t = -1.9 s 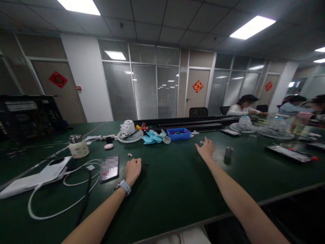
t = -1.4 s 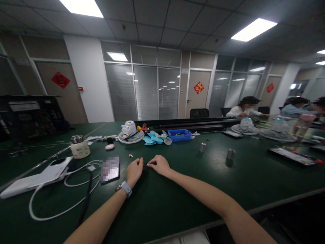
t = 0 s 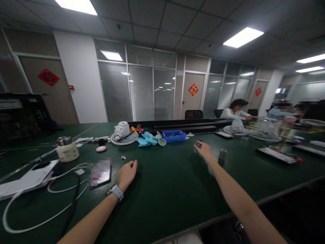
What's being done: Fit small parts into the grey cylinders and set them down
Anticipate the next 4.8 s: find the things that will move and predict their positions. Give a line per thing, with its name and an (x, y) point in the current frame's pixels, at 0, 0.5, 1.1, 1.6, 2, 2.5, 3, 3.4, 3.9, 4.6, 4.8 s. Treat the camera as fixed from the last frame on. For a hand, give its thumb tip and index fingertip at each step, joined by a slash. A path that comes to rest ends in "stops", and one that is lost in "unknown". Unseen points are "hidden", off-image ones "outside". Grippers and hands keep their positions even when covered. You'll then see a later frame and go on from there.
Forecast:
small grey metal cylinder: (197, 147) (166, 154) (146, 160) (150, 160) (195, 146) (197, 148) (197, 148) (197, 148) (197, 148) (157, 157) (150, 162)
tiny dark part: hidden hidden hidden (142, 165) (141, 165) (141, 165) (168, 146) (196, 143) (197, 143) (173, 151) (165, 154)
left hand: (137, 160)/(137, 169) (144, 160)/(143, 160) (144, 156)/(144, 155) (142, 166)/(141, 165) (137, 161)/(138, 160) (134, 161)/(133, 160) (137, 161)/(134, 160) (141, 162)/(135, 160) (140, 162)/(136, 161) (150, 160)/(147, 156) (149, 158)/(148, 157)
right hand: (195, 145)/(197, 142) (165, 155)/(167, 152) (144, 166)/(145, 161) (148, 162)/(150, 158) (192, 145)/(195, 144) (159, 156)/(159, 150) (169, 147)/(168, 147) (197, 143)/(197, 143) (198, 144)/(197, 144) (156, 160)/(157, 155) (145, 166)/(146, 160)

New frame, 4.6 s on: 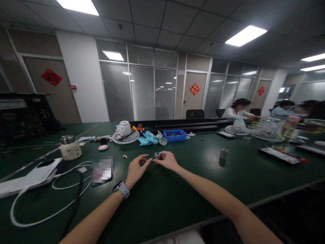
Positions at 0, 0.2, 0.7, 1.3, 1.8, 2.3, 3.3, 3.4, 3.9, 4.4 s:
small grey metal cylinder: (157, 157) (151, 162) (153, 159) (166, 152) (198, 148) stops
tiny dark part: (174, 151) (166, 154) (143, 161) (143, 165) (143, 165) (141, 165) (197, 143) (198, 143) hidden hidden
left hand: (150, 160)/(148, 156) (150, 158)/(149, 157) (142, 161)/(141, 161) (141, 162)/(141, 161) (137, 160)/(137, 160) (136, 161)/(136, 160) stops
right hand: (157, 160)/(158, 155) (146, 165)/(147, 160) (150, 163)/(152, 158) (164, 154)/(166, 150) (195, 148)/(200, 144) (141, 166)/(142, 163) (198, 143)/(199, 143) (198, 143)/(198, 144) (199, 144)/(198, 145) (194, 148)/(197, 147)

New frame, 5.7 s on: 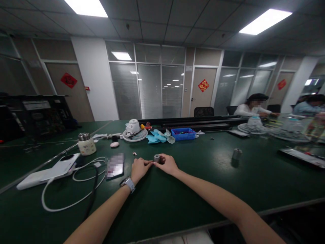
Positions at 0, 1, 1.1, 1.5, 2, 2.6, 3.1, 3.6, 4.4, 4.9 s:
small grey metal cylinder: (157, 159) (210, 146) (210, 146) (210, 146) (210, 146) (210, 146) (184, 148) (158, 158) stops
tiny dark part: (153, 163) (152, 163) (152, 163) (158, 157) (210, 141) hidden hidden hidden (158, 155) (153, 153)
left hand: (152, 162)/(152, 162) (141, 156)/(143, 158) (141, 156)/(143, 157) (143, 157)/(144, 157) (144, 158)/(145, 157) (145, 159)/(144, 157) (145, 160)/(146, 158) (142, 155)/(134, 149) (158, 155)/(158, 154) (152, 153)/(152, 153)
right hand: (154, 164)/(155, 157) (190, 146)/(193, 139) (169, 154)/(169, 148) (161, 155)/(160, 154) (211, 141)/(211, 142) (210, 143)/(210, 143) (182, 150)/(183, 146) (155, 162)/(156, 156) stops

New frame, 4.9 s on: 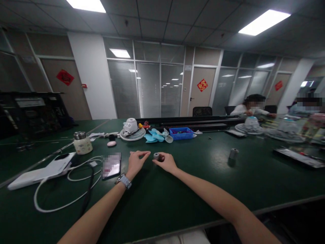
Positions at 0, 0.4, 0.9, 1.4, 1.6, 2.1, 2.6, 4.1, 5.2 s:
small grey metal cylinder: (156, 157) (158, 156) (210, 145) (209, 145) (209, 145) (209, 145) (209, 145) (160, 155) (158, 156)
tiny dark part: (150, 152) (151, 160) (149, 162) (149, 162) (147, 163) (210, 140) (209, 139) hidden (149, 159)
left hand: (150, 153)/(150, 152) (150, 161)/(149, 159) (143, 154)/(143, 156) (141, 157)/(141, 156) (141, 158)/(142, 156) (141, 158)/(143, 157) (142, 158)/(143, 157) (143, 159)/(144, 159) (148, 159)/(148, 160)
right hand: (154, 161)/(155, 155) (156, 158)/(157, 153) (207, 144)/(210, 143) (154, 161)/(154, 157) (148, 163)/(148, 161) (210, 138)/(211, 139) (210, 139)/(211, 139) (158, 157)/(159, 153) (156, 160)/(158, 154)

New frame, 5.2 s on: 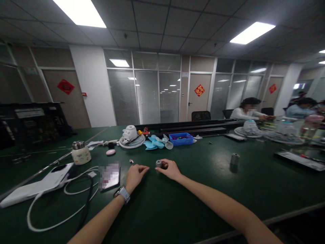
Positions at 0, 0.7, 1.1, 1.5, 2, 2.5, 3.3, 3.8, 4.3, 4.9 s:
small grey metal cylinder: (158, 165) (209, 151) (208, 151) (208, 151) (208, 151) (208, 151) (162, 162) (161, 165) (160, 166) (168, 160)
tiny dark part: (149, 168) (148, 170) (148, 170) (146, 171) (205, 143) (208, 146) (182, 154) (160, 161) (153, 160) (150, 171)
left hand: (148, 168)/(148, 168) (142, 163)/(143, 168) (140, 164)/(139, 165) (140, 166)/(140, 165) (141, 166)/(141, 165) (141, 167)/(140, 165) (142, 168)/(142, 167) (159, 162)/(159, 160) (152, 161)/(152, 161) (146, 166)/(147, 167)
right hand: (156, 169)/(158, 162) (206, 150)/(209, 149) (190, 150)/(194, 144) (147, 172)/(147, 168) (206, 142)/(206, 142) (210, 146)/(209, 147) (162, 165)/(163, 159) (158, 170)/(158, 164) (157, 171)/(158, 163) (167, 162)/(168, 156)

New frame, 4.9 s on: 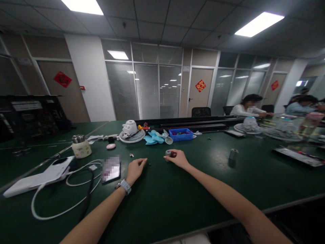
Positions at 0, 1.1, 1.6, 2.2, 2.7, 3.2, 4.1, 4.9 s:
small grey metal cylinder: (168, 155) (211, 148) (211, 148) (211, 148) (211, 147) (162, 159) (160, 160) (164, 155)
tiny dark part: (150, 165) (149, 164) (209, 141) (211, 142) hidden hidden (152, 156) (148, 166)
left hand: (146, 160)/(147, 161) (141, 159)/(141, 165) (142, 160)/(142, 165) (142, 159)/(142, 165) (142, 160)/(142, 165) (143, 160)/(142, 166) (153, 158)/(153, 157) (141, 155)/(142, 157)
right hand: (167, 156)/(168, 151) (148, 166)/(149, 163) (210, 141)/(210, 140) (212, 142)/(212, 143) (207, 146)/(212, 145) (160, 163)/(161, 156) (158, 166)/(159, 158) (164, 157)/(165, 152)

